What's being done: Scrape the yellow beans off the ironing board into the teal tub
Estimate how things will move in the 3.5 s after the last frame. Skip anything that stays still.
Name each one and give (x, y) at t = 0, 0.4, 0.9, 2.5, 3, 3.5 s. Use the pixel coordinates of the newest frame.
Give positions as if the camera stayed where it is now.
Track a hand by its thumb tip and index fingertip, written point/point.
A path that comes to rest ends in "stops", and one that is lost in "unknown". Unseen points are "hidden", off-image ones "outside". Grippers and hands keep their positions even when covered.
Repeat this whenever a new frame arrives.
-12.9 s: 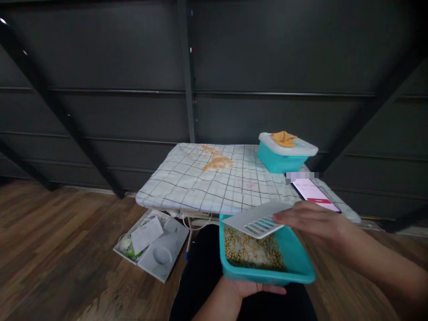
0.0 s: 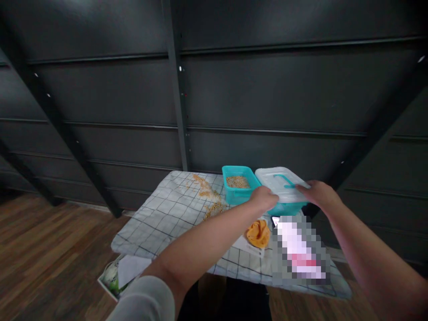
white lid with teal handle: (284, 184) (291, 176) (283, 166) (284, 171) (273, 166) (268, 170)
left hand: (275, 198)/(275, 195) (282, 189)/(276, 182) (266, 178)/(266, 176) unknown

